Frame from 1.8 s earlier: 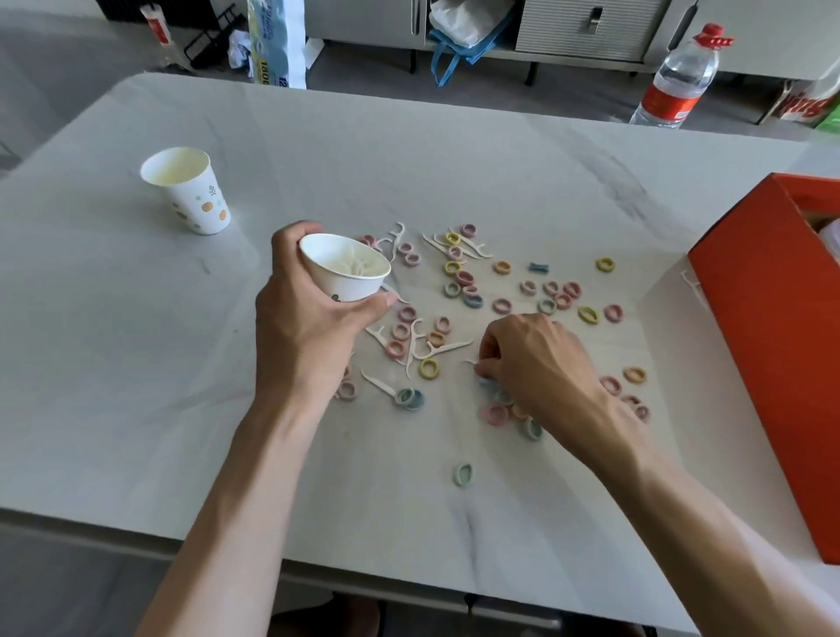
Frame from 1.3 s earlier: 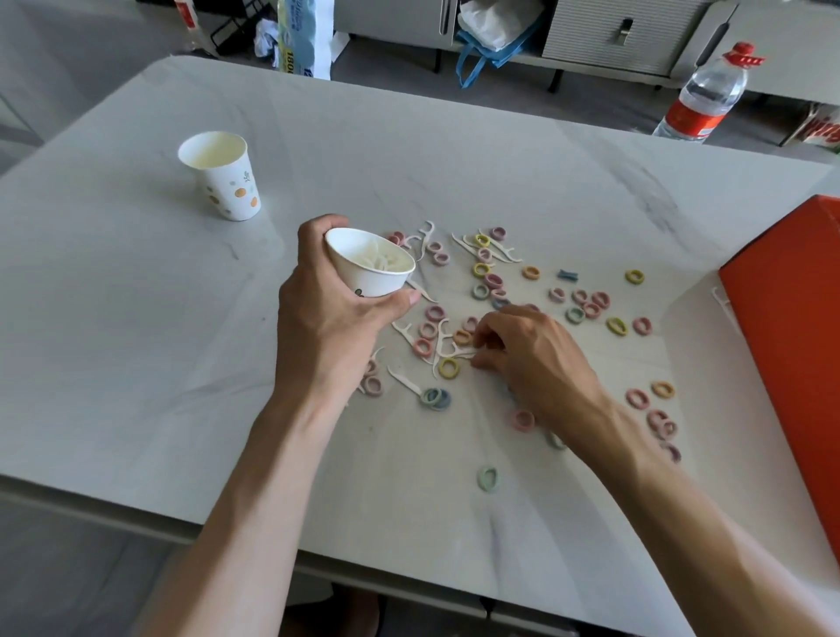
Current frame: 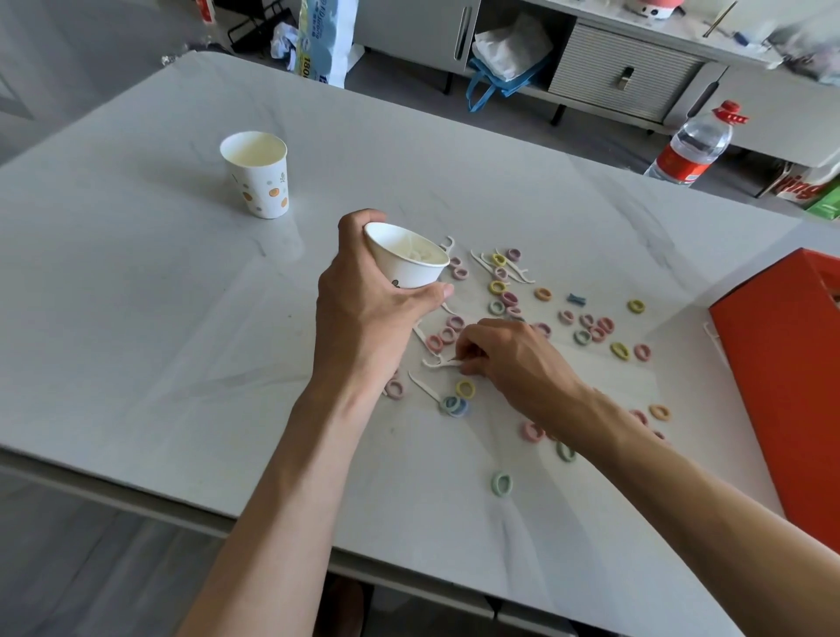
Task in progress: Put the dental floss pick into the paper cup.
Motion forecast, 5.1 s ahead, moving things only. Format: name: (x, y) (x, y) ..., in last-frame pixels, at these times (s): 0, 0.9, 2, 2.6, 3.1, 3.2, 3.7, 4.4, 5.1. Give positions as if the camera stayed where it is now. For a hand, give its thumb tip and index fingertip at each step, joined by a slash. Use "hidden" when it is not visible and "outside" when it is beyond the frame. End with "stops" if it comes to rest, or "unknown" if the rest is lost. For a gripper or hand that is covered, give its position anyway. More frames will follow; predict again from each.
white paper cup with leaf logo: (407, 257) (405, 263) (412, 258) (414, 258) (414, 256) (418, 256) (418, 257) (403, 259) (358, 244)
white dental floss pick: (482, 263) (482, 263) (482, 263) (477, 263) (498, 289) (502, 290) (478, 279) (477, 214) hidden
left hand: (450, 285)/(387, 221) (447, 292)/(387, 227) (453, 292)/(398, 217) (456, 287)/(399, 219) (459, 285)/(401, 218) (461, 286)/(403, 219) (463, 286)/(404, 219) (438, 288)/(389, 220) (408, 268)/(338, 200)
right hand: (462, 365)/(464, 357) (483, 334)/(481, 342) (508, 269)/(532, 259) (502, 266)/(509, 262) (521, 304)/(519, 285) (531, 308)/(526, 289) (499, 278)/(501, 274) (492, 219)/(487, 215) (463, 226)/(455, 220)

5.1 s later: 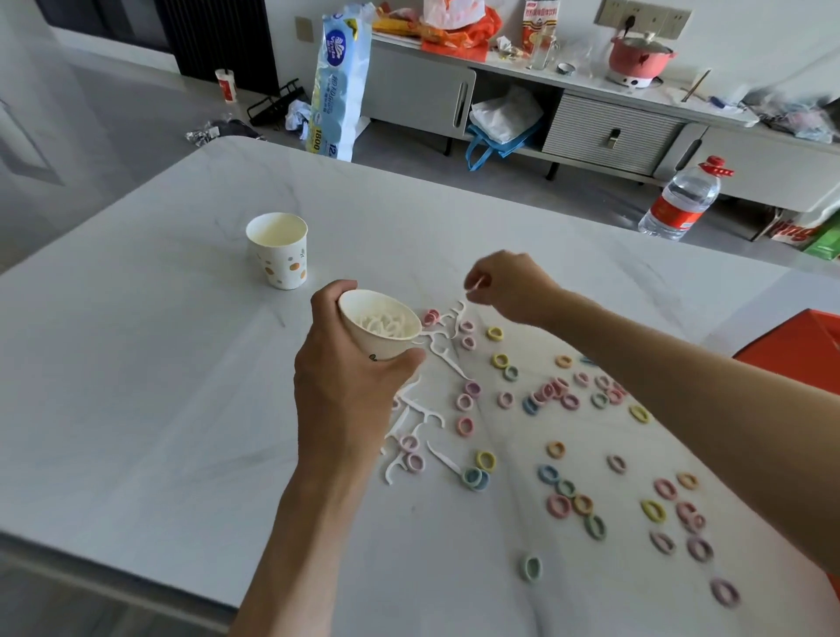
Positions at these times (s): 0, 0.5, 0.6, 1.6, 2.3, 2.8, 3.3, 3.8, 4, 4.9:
white paper cup with leaf logo: (379, 327) (366, 326) (363, 325) (301, 321) (310, 327) (318, 330) (352, 335) (321, 322) (325, 322) (337, 327)
white dental floss pick: (458, 318) (441, 335) (439, 338) hidden hidden hidden hidden hidden hidden hidden
white dental floss pick: (449, 361) (449, 361) (449, 361) (449, 361) (449, 361) (449, 361) (449, 361) (449, 361) (435, 372) hidden
left hand: (427, 348)/(360, 286) (416, 345)/(348, 290) (412, 344)/(347, 291) (358, 327)/(290, 296) (364, 339)/(301, 303) (364, 348)/(301, 303) (387, 351)/(336, 290) (368, 344)/(299, 291) (373, 342)/(304, 291) (375, 346)/(318, 287)
right hand: (474, 295)/(465, 289) (450, 329)/(443, 318) (446, 330)/(440, 320) (368, 339)/(374, 309) (405, 332)/(406, 320) (417, 320)/(417, 324) (348, 320)/(324, 319) (458, 368)/(418, 345) (439, 369)/(415, 355) (348, 298)/(329, 279)

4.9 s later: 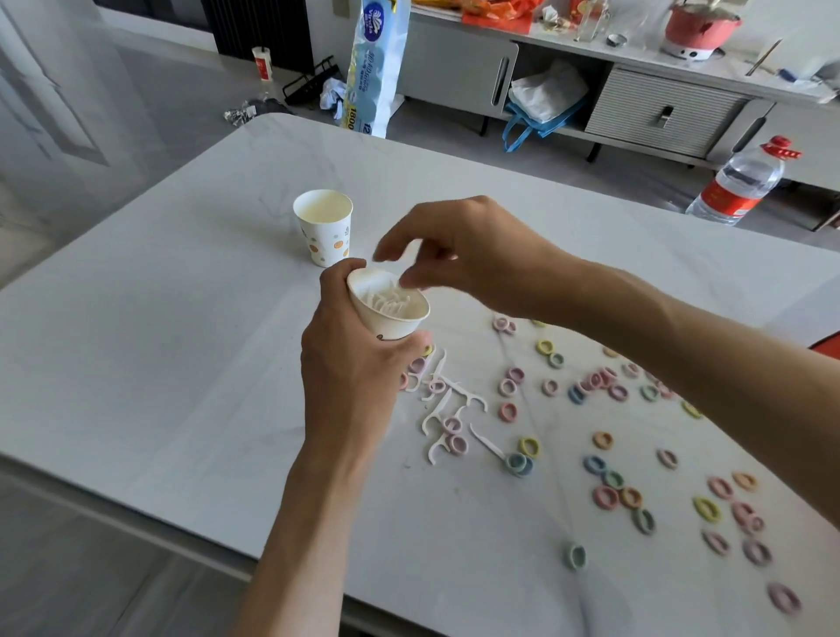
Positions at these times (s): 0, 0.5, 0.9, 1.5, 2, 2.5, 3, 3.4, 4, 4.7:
white paper cup with leaf logo: (390, 306) (384, 305) (383, 305) (384, 303) (381, 303) (383, 303) (381, 304) (381, 308) (392, 312) (362, 301)
white dental floss pick: (437, 410) (437, 410) (437, 410) (437, 410) (437, 410) (437, 410) (431, 422) (458, 315) hidden hidden
left hand: (426, 328)/(372, 265) (419, 336)/(372, 278) (418, 334)/(367, 277) (419, 331)/(370, 279) (419, 331)/(364, 278) (425, 325)/(359, 272) (421, 326)/(358, 271) (417, 335)/(359, 275) (427, 333)/(378, 270) (411, 319)/(343, 271)
right hand: (403, 277)/(384, 257) (472, 427)/(484, 394) (477, 387)/(491, 385) (494, 380)/(503, 376) (483, 369)/(457, 371) (435, 407)/(423, 409) (453, 392)/(452, 403) (481, 316)/(481, 334) (409, 298)/(392, 280) (440, 390)/(425, 359)

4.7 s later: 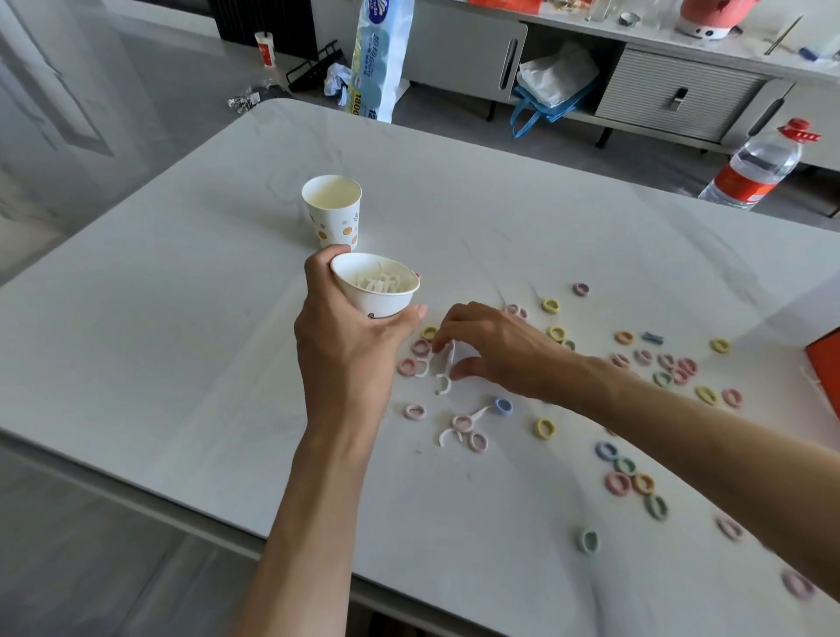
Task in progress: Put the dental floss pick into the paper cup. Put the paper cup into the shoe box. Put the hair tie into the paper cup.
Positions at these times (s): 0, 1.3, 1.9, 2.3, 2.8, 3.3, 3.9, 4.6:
white paper cup with leaf logo: (375, 285) (391, 290) (457, 311) (569, 329) outside outside outside outside
white dental floss pick: (461, 424) (453, 388) hidden hidden hidden hidden hidden hidden
left hand: (424, 303)/(356, 255) (434, 316)/(372, 260) (492, 333)/(450, 262) (607, 381)/(557, 286) outside outside outside (397, 353)/(406, 344)
right hand: (451, 376)/(436, 345) (466, 370)/(469, 372) (440, 286)/(425, 285) (612, 303)/(600, 319) outside outside outside (550, 334)/(524, 290)

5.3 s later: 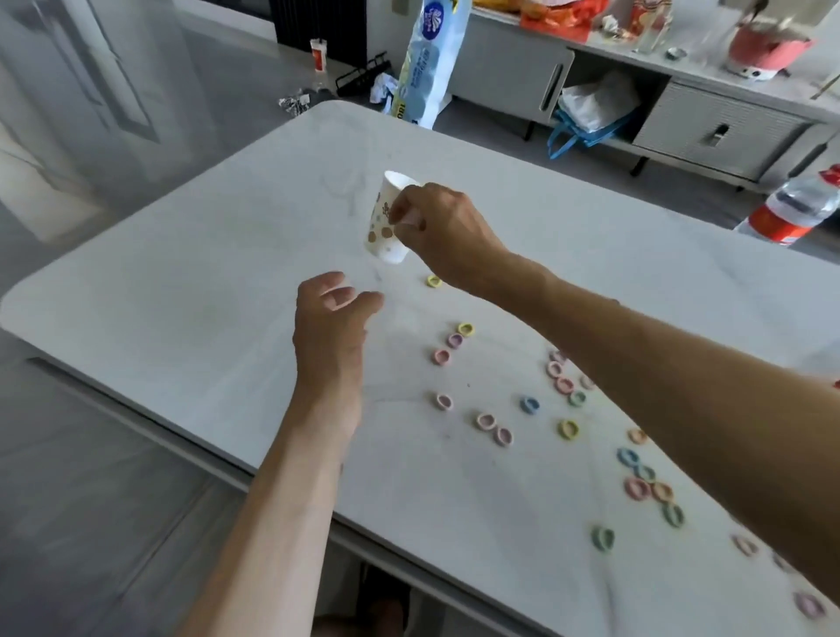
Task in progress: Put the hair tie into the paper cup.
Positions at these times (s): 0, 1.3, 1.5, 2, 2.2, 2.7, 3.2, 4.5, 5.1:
white paper cup with orange dots: (390, 218) (718, 426) (720, 440) (729, 473) (727, 457) (707, 438) (709, 451) (643, 391) (676, 433)
pale pink hair tie: (744, 544) (744, 544) (744, 544) (744, 544) (744, 544) (751, 516) hidden hidden hidden
left hand: (376, 295)/(347, 276) (811, 501)/(761, 394) (802, 512)/(763, 400) (813, 554)/(810, 440) (792, 531)/(783, 426) (770, 511)/(754, 410) (764, 521)/(763, 419) (706, 454)/(673, 359) (730, 494)/(733, 396)
right hand: (405, 224)/(397, 220) (773, 537)/(760, 531) (785, 539)/(765, 539) (778, 500)/(763, 464) (831, 468)/(817, 444) (718, 522)/(729, 498) (741, 509)/(757, 511) (698, 496)/(694, 496) (728, 436)/(725, 423)

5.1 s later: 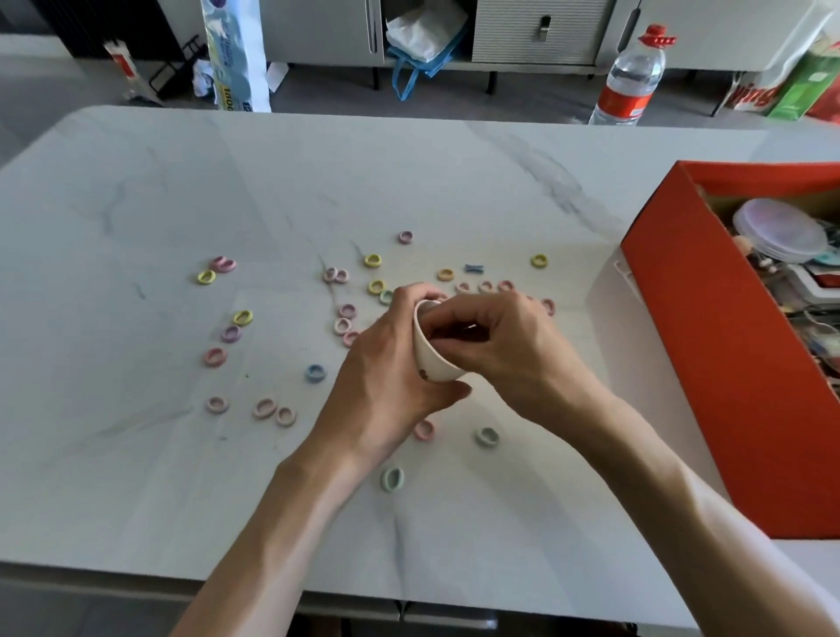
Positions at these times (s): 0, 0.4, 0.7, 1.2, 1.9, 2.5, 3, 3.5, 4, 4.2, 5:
white paper cup with orange dots: (432, 347) (427, 328) (425, 327) (431, 336) (434, 342) (401, 320) (399, 326) (387, 326) (351, 298) (349, 298) (379, 315)
yellow hair tie: (539, 261) (539, 261) (537, 294) (533, 349) (437, 335) hidden hidden hidden hidden hidden hidden
yellow hair tie: (523, 312) (523, 312) (519, 330) (514, 359) hidden hidden hidden hidden hidden hidden hidden
left hand: (467, 390)/(440, 296) (461, 372)/(422, 285) (457, 373)/(418, 283) (462, 385)/(430, 297) (469, 390)/(441, 294) (440, 363)/(392, 280) (434, 371)/(392, 285) (427, 363)/(384, 276) (392, 340)/(338, 258) (392, 340)/(338, 257) (414, 362)/(373, 275)
right hand: (434, 338)/(420, 328) (522, 261)/(525, 244) (505, 306)/(491, 305) (515, 356)/(514, 348) (452, 333)/(437, 321) (450, 312)/(470, 291) (480, 310)/(480, 317) (390, 309)/(369, 298) (436, 266)/(438, 259) (461, 284)/(444, 291) (460, 330)/(451, 324)

